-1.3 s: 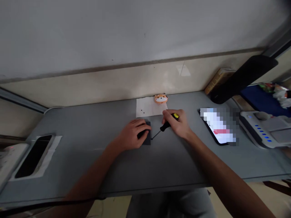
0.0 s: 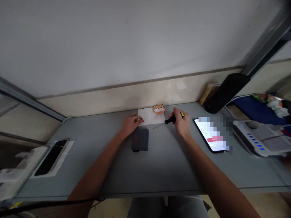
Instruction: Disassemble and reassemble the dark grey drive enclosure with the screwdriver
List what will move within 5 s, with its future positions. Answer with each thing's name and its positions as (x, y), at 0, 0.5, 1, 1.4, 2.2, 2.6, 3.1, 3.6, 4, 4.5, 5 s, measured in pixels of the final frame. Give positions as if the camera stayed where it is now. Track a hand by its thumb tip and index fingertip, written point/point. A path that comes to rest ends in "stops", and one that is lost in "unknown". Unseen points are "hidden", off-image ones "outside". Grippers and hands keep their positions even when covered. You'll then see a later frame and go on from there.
black and yellow screwdriver: (170, 120) (171, 120) (169, 128) (168, 128) (164, 129) (166, 129) (165, 130) (179, 122) (165, 127) (157, 130) (155, 131)
dark grey enclosure cover with red lettering: (140, 139) (141, 140) (151, 137) (157, 137) (166, 134) stops
dark grey enclosure base tray: (140, 142) (140, 142) (149, 138) (145, 139) (148, 139) (151, 138) (152, 138) (149, 137) stops
green circuit board: hidden hidden hidden hidden (151, 136) (154, 136) (154, 136) (152, 134) (152, 153) (157, 155) (157, 155)
left hand: (143, 119)/(143, 121) (137, 138)/(139, 129) (145, 143)/(146, 128) (148, 146)/(147, 130) (148, 147)/(149, 129) (149, 141)/(149, 134) (148, 138)/(147, 133) (145, 131)/(146, 131) (146, 146)/(147, 146) (146, 147)/(143, 142) (138, 137)/(139, 136)
right hand: (172, 107)/(172, 119) (175, 104)/(172, 119) (165, 116)/(169, 129) (168, 116)/(169, 130) (166, 117)/(165, 130) (167, 117)/(168, 130) (166, 117)/(166, 130) (186, 108)/(181, 120) (165, 115)/(165, 127) (156, 119)/(157, 130) (153, 120)/(154, 132)

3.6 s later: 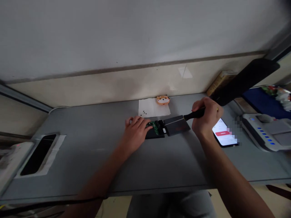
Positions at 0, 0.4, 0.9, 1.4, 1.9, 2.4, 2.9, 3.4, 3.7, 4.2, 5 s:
black and yellow screwdriver: (193, 116) (176, 121) (166, 124) (163, 126) (170, 121) (172, 120) (180, 114) (183, 109) (186, 107) (182, 110) (184, 111)
dark grey enclosure base tray: (153, 131) (154, 130) (154, 130) (154, 130) (153, 131) (154, 131) (154, 130) (154, 130) (154, 130) (150, 128) (148, 124)
green circuit board: (158, 127) (159, 149) (163, 150) (163, 150) (163, 150) (163, 150) (163, 150) (163, 150) (163, 150) (163, 150) (165, 146)
left hand: (150, 125)/(150, 124) (153, 142)/(153, 142) (152, 143)/(148, 137) (142, 131)/(143, 130) (151, 135)/(148, 134) (150, 132)/(149, 134) (146, 127)/(147, 130) (156, 109)/(155, 112) (158, 118)/(157, 115) (144, 123)/(147, 124) (166, 153)/(164, 147)
right hand: (204, 99)/(195, 113) (176, 107)/(175, 121) (165, 111)/(165, 124) (162, 113)/(161, 126) (174, 104)/(170, 118) (175, 103)/(171, 118) (186, 97)/(180, 111) (191, 99)/(185, 105) (195, 97)/(188, 104) (193, 101)/(188, 107) (199, 105)/(191, 110)

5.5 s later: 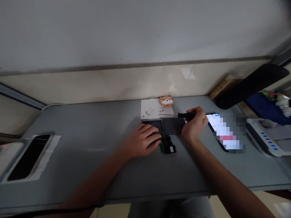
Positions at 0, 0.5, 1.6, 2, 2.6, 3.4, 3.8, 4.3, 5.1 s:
black and yellow screwdriver: (185, 116) (184, 114) (188, 113) (187, 114) (188, 113) (187, 110) (189, 111) (191, 110) (190, 115)
left hand: (160, 141)/(161, 139) (164, 149)/(164, 146) (142, 124)/(144, 128) (142, 124)/(144, 128) (143, 124)/(146, 123) (139, 119)/(142, 112) (139, 119)/(141, 117) (139, 120)/(140, 120) (138, 121)/(140, 122)
right hand: (200, 107)/(189, 114) (197, 106)/(187, 112) (201, 106)/(194, 110) (200, 105)/(192, 110) (203, 104)/(193, 110) (196, 100)/(188, 109) (200, 102)/(190, 111) (198, 104)/(191, 112) (180, 110)/(181, 112)

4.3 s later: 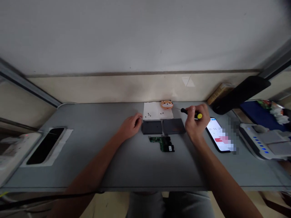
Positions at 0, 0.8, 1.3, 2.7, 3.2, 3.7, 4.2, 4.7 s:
black and yellow screwdriver: (186, 111) (186, 116) (181, 117) (178, 118) stops
right hand: (192, 106)/(186, 113) (177, 111)/(178, 114) (172, 113)/(173, 116) (172, 115)/(173, 117) stops

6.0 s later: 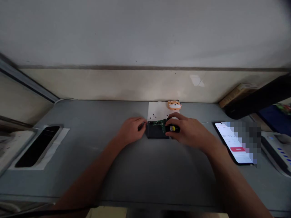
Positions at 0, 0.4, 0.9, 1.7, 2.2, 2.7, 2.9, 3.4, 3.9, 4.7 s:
black and yellow screwdriver: (175, 128) (174, 132) (175, 133) (188, 113) (187, 114) (186, 115) (189, 114) (184, 119) (183, 121) (187, 120)
dark grey enclosure base tray: (157, 131) (157, 131) (158, 132) (161, 133) (159, 136) stops
green circuit board: (160, 126) (160, 128) (160, 130) (166, 132) (164, 136) stops
left hand: (143, 124)/(147, 125) (145, 126)/(147, 125) (146, 127)/(148, 127) (160, 137)/(164, 124) (160, 141)/(165, 126) (162, 141)/(165, 127) (162, 141)/(165, 127) (158, 130)/(158, 126) (157, 127)/(157, 130) (162, 134)/(161, 125)
right hand: (168, 131)/(166, 127) (164, 134)/(162, 129) (168, 133)/(164, 131) (190, 105)/(185, 113) (191, 105)/(185, 114) (202, 101)/(188, 112) (204, 101)/(191, 112) (197, 103)/(186, 117) (192, 105)/(185, 118) (198, 106)/(189, 118)

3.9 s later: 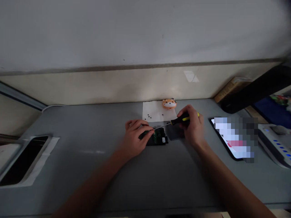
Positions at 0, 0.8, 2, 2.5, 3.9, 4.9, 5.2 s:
black and yellow screwdriver: (178, 121) (181, 121) (173, 117) (168, 114) (169, 113) (174, 116) (176, 118)
left hand: (151, 129)/(152, 132) (157, 135)/(155, 126) (159, 143)/(157, 136) (160, 143)/(156, 137) (159, 141)/(158, 135) stops
right hand: (186, 104)/(179, 117) (190, 106)/(182, 117) (164, 112)/(170, 122) (158, 111)/(166, 119) (178, 100)/(165, 107) (180, 97)/(169, 108) (172, 106)/(176, 112)

